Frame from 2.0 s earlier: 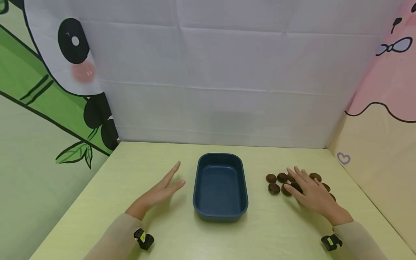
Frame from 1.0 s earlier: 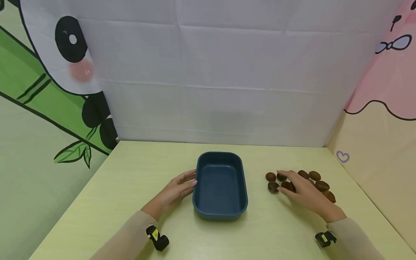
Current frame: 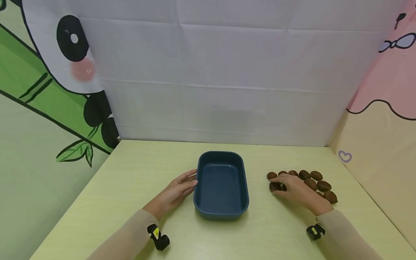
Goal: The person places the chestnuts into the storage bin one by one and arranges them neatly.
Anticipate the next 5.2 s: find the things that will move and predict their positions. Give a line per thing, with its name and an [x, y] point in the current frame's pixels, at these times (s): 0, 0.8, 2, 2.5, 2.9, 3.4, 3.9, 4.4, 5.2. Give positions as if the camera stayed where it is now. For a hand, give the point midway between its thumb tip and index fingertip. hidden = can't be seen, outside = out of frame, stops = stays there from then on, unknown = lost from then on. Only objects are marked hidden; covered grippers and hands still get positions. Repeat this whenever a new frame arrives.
brown chestnut: [275, 187] [261, 170] [210, 158] [208, 162] [208, 166] stops
right hand: [266, 187] [252, 169] [201, 160] [199, 163] [200, 165] [201, 165] [202, 162] [213, 155] [255, 168]

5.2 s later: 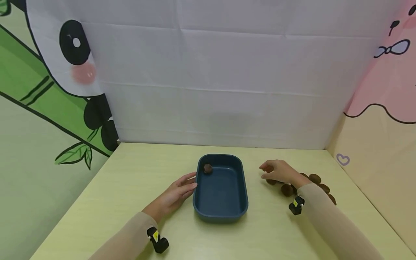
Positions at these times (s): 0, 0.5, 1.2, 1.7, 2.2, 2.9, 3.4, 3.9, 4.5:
brown chestnut: [271, 181] [271, 179] [264, 171] [249, 164] [223, 163] [206, 174] [205, 177] stops
right hand: [254, 171] [260, 178] [254, 171] [240, 164] [215, 165] [198, 175] [197, 179] [198, 177] [202, 168]

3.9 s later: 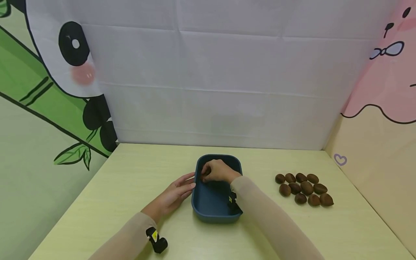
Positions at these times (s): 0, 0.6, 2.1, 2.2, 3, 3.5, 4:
brown chestnut: [280, 178] [280, 178] [280, 178] [280, 178] [277, 173] [258, 165] [229, 163]
right hand: [197, 178] [200, 168] [269, 175] [269, 176] [266, 172] [248, 164] [220, 164]

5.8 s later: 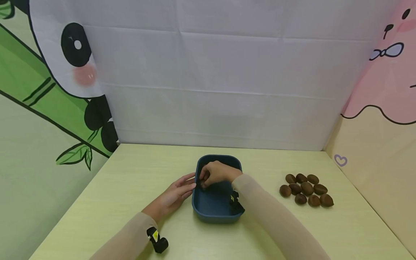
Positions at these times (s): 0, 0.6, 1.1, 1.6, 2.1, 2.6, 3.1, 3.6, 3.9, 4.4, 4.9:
brown chestnut: [285, 191] [285, 191] [285, 191] [285, 191] [285, 190] [284, 190] [276, 182] [257, 175] [242, 176] [220, 187] [207, 193]
right hand: [196, 182] [205, 174] [233, 171] [268, 182] [273, 190] [272, 191] [265, 183] [246, 177] [231, 179] [210, 190] [199, 195]

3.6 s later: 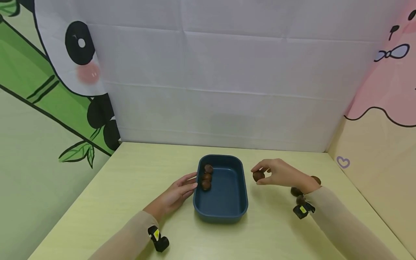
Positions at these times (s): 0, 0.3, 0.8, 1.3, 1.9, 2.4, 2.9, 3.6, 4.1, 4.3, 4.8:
brown chestnut: [259, 176] [243, 176] [221, 187] [209, 193] [205, 194] stops
right hand: [248, 178] [233, 179] [211, 189] [200, 195] [196, 195] [198, 193] [220, 182] [272, 180] [284, 188] [283, 188] [281, 186]

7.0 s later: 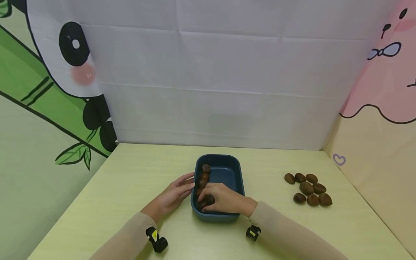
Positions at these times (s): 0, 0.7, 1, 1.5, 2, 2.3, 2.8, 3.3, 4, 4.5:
brown chestnut: [289, 178] [289, 178] [289, 178] [289, 178] [289, 178] [289, 178] [290, 178] [280, 170] [234, 159] [217, 163]
right hand: [195, 205] [202, 204] [199, 205] [213, 188] [258, 170] [274, 170] [279, 177] [271, 169] [225, 159] [209, 162]

